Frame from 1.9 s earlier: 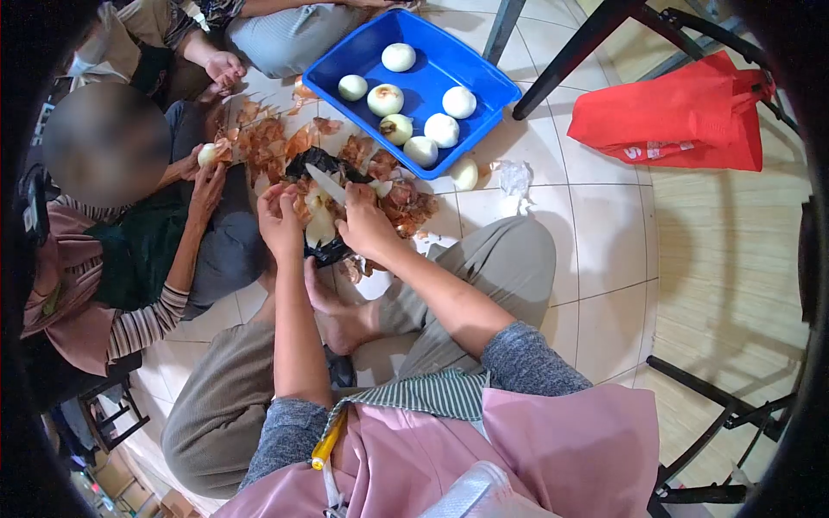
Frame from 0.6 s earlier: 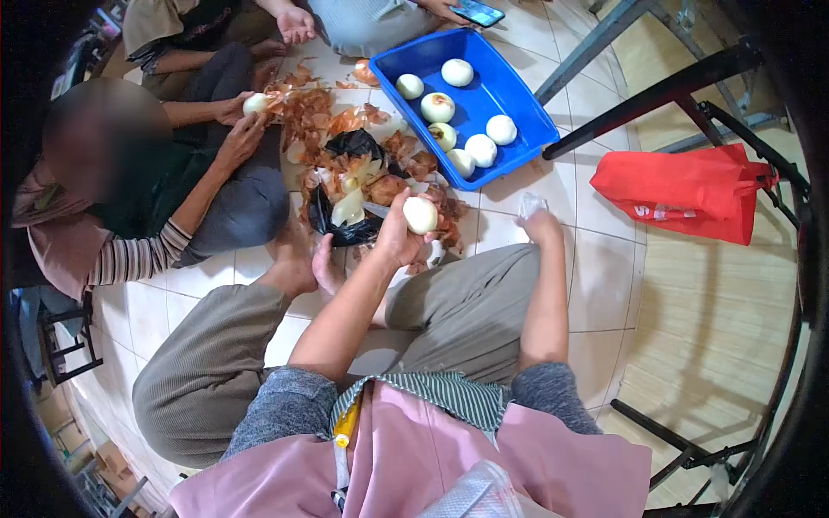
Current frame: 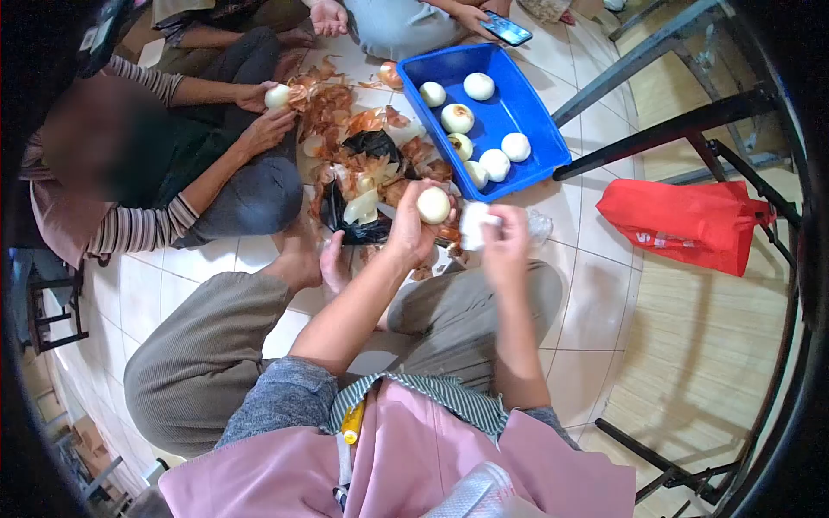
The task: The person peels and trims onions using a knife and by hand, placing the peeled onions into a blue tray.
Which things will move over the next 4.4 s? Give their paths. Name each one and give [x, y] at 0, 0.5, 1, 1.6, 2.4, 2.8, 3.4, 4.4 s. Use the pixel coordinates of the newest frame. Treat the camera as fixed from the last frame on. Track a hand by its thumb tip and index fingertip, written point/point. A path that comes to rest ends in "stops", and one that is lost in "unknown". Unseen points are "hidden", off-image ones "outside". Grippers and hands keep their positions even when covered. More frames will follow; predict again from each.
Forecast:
kitchen knife: [386, 211] [386, 211] [386, 211] [386, 211] [386, 211] hidden hidden [406, 222]
small peeled white onion: [433, 205] [416, 209] [404, 193] [412, 185] [418, 191] [406, 177] [413, 181] [365, 157]
crumpled white tissue: [475, 225] [430, 175] [441, 173] [441, 168] [441, 162] [423, 176] [419, 174] [358, 136]
left hand: [425, 181]/[439, 186] [401, 188]/[422, 177] [378, 173]/[407, 156] [395, 160]/[418, 159] [385, 163]/[424, 168] [403, 164]/[415, 160] [387, 157]/[427, 155] [369, 147]/[368, 136]
right hand: [484, 224]/[489, 214] [438, 167]/[420, 168] [458, 158]/[426, 149] [414, 186]/[412, 159] [432, 156]/[433, 157] [418, 174]/[425, 153] [416, 175]/[417, 152] [430, 228]/[430, 227]

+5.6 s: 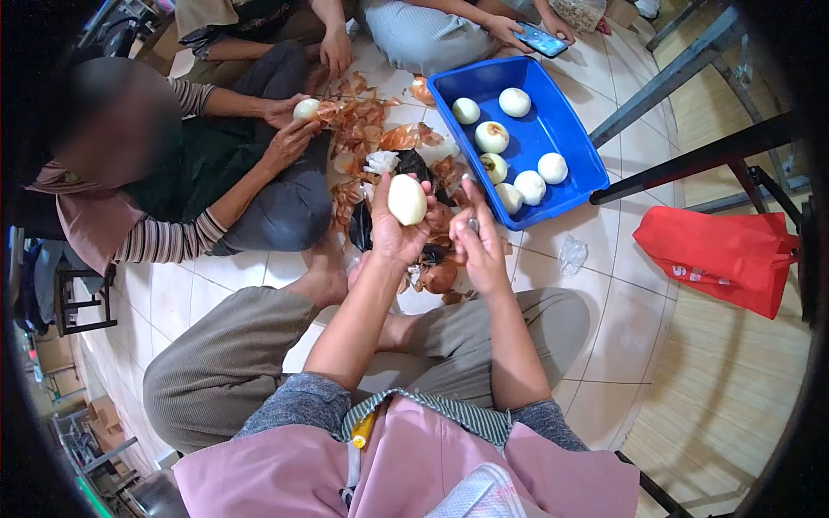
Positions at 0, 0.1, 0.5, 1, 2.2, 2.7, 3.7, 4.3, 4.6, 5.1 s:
kitchen knife: [471, 220] [463, 221] [421, 198] [466, 193] [429, 182] [443, 188] [428, 190] [421, 201] [446, 193] [408, 193]
small peeled white onion: [407, 199] [411, 200] [410, 199] [409, 199] [405, 189] [400, 188] [387, 205] [396, 205] [382, 201] [395, 194]
left hand: [381, 174]/[411, 178] [384, 175]/[415, 178] [380, 174]/[417, 174] [370, 178]/[417, 172] [416, 193]/[398, 170] [411, 193]/[394, 163] [372, 182]/[382, 169] [357, 188]/[383, 167] [338, 182]/[379, 169] [370, 170]/[388, 166]
right hand: [457, 224]/[467, 186] [450, 226]/[464, 186] [438, 230]/[439, 201] [476, 211]/[464, 189] [441, 210]/[439, 191] [464, 201]/[455, 184] [428, 215]/[427, 223] [434, 215]/[421, 199] [433, 214]/[435, 208] [430, 223]/[438, 195]

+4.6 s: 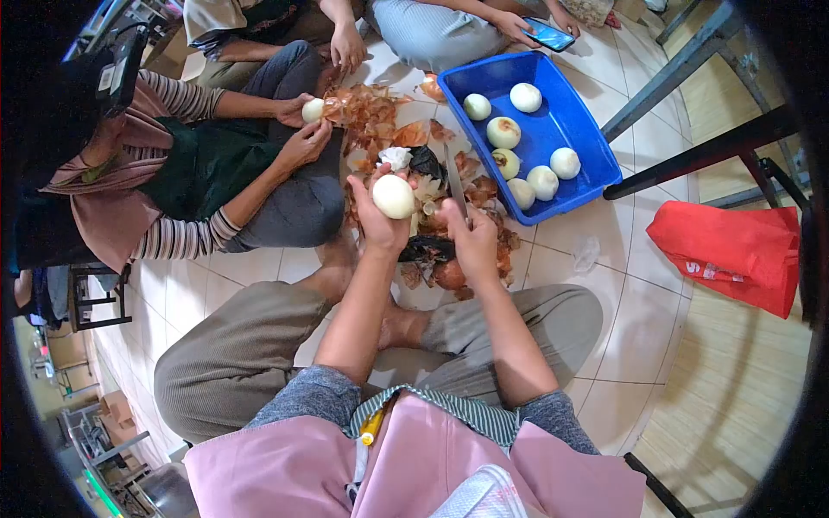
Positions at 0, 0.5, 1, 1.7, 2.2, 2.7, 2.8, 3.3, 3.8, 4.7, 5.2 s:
kitchen knife: [456, 188] [417, 188] [439, 208] [428, 201] [458, 188] [474, 194] [465, 210] [495, 175] [429, 193] [555, 164] [566, 154]
small peeled white onion: [392, 197] [405, 189] [408, 202] [408, 208] [429, 207] [425, 203] [426, 204] [417, 211] [339, 185] [522, 162] [528, 124]
left hand: [349, 178]/[389, 165] [379, 166]/[397, 162] [386, 173]/[416, 172] [391, 174]/[417, 180] [387, 176]/[432, 181] [391, 170]/[441, 178] [394, 170]/[440, 178] [387, 170]/[449, 179] [304, 151]/[357, 139] [416, 160]/[442, 151] [474, 199]/[474, 196]
right hand: [444, 209]/[446, 203] [439, 217]/[447, 189] [445, 221]/[437, 195] [446, 221]/[437, 201] [467, 210]/[454, 197] [485, 202]/[470, 190] [464, 210]/[457, 190] [509, 193]/[495, 183] [435, 205]/[440, 210] [521, 164]/[531, 158] [550, 170]/[563, 168]

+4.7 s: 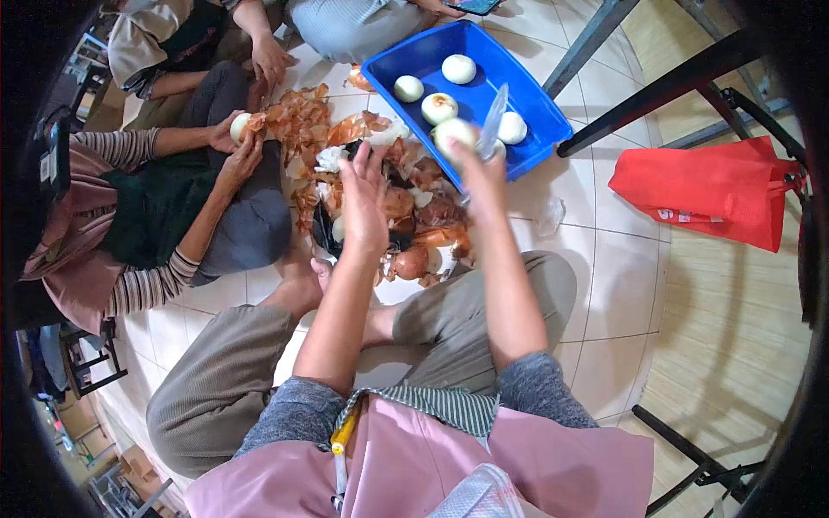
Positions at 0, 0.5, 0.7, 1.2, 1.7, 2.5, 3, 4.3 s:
kitchen knife: [490, 132] [504, 119] [517, 120] [538, 124] [544, 129] [425, 151] [334, 192] [333, 190]
small peeled white onion: [455, 137] [458, 94] stops
large peeled onion with brown patch: [439, 109] [439, 109] [439, 109] [447, 111] [447, 114] [348, 179] [344, 182] [351, 175]
left hand: [337, 161]/[368, 144] [410, 186]/[412, 183] [439, 144]/[432, 136] [444, 110]/[443, 95] [458, 135]/[431, 84] [371, 191]/[339, 156] [371, 204]/[336, 157] [310, 168]/[334, 143]
right hand: [452, 140]/[464, 130] [490, 139]/[505, 134] [496, 135]/[497, 133] [516, 136]/[515, 133] [527, 141]/[524, 136] [411, 183]/[406, 158] [363, 205]/[371, 159] [364, 208]/[366, 168]

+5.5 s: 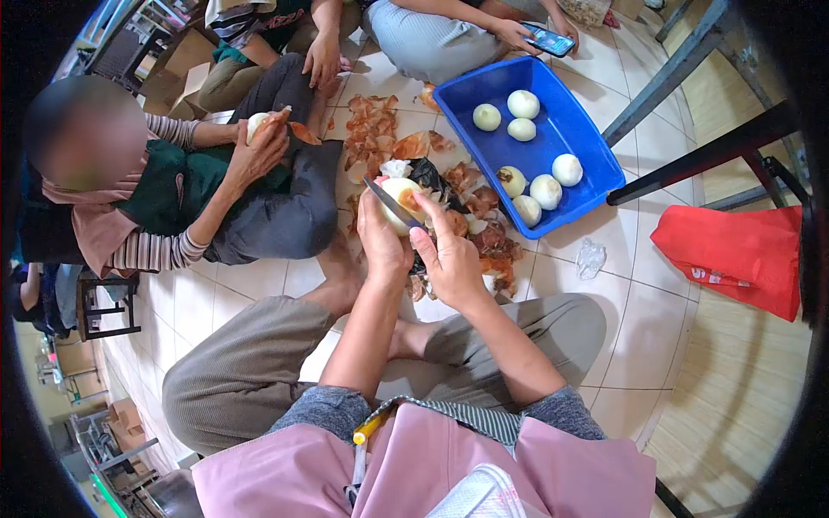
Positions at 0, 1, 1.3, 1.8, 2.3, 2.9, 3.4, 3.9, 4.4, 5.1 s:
kitchen knife: [398, 208] [412, 199] [434, 186] [411, 196] [405, 195] [405, 198] [414, 187] [407, 188] [431, 195] [531, 169]
large peeled onion with brown patch: [400, 205] [415, 208] [431, 203] [416, 203] [423, 202] [428, 201] [419, 205] [413, 201] [402, 217] [473, 146]
left hand: [369, 189]/[389, 179] [389, 191]/[400, 179] [396, 189]/[417, 169] [388, 182]/[407, 174] [392, 170]/[430, 177] [392, 166]/[439, 179] [386, 194]/[403, 176] [384, 180]/[406, 169] [386, 186]/[414, 185] [495, 163]/[470, 126]
right hand: [415, 232]/[423, 192] [431, 226]/[437, 194] [459, 213]/[455, 193] [434, 225]/[439, 187] [441, 223]/[449, 186] [441, 227]/[441, 196] [438, 220]/[439, 197] [432, 223]/[438, 184] [451, 209]/[433, 209] [517, 178]/[508, 179]

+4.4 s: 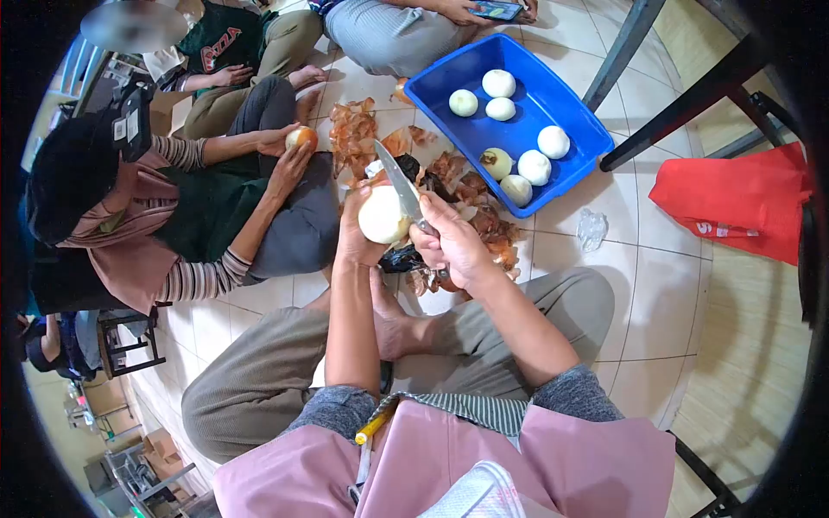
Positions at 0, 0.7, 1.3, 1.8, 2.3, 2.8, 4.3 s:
kitchen knife: [403, 189] [505, 146] [565, 140] [579, 140] [473, 158] [467, 149] [397, 180]
large peeled onion with brown patch: [383, 215] [443, 134] [480, 120] stops
peeled onion with dark spot: [495, 163] [495, 163] [505, 161] [515, 148] [431, 190] [432, 196] [398, 202]
left hand: [362, 188]/[391, 182] [467, 146]/[437, 115] [511, 166]/[485, 143] [531, 171]/[509, 127] [467, 218]/[422, 164] [403, 173]/[441, 182] [389, 191]/[391, 178]
right hand: [425, 200]/[407, 202] [491, 158]/[484, 160] [549, 152]/[540, 151] [559, 150]/[556, 147] [459, 186]/[449, 180] [460, 180]/[470, 154] [424, 209]/[421, 195]

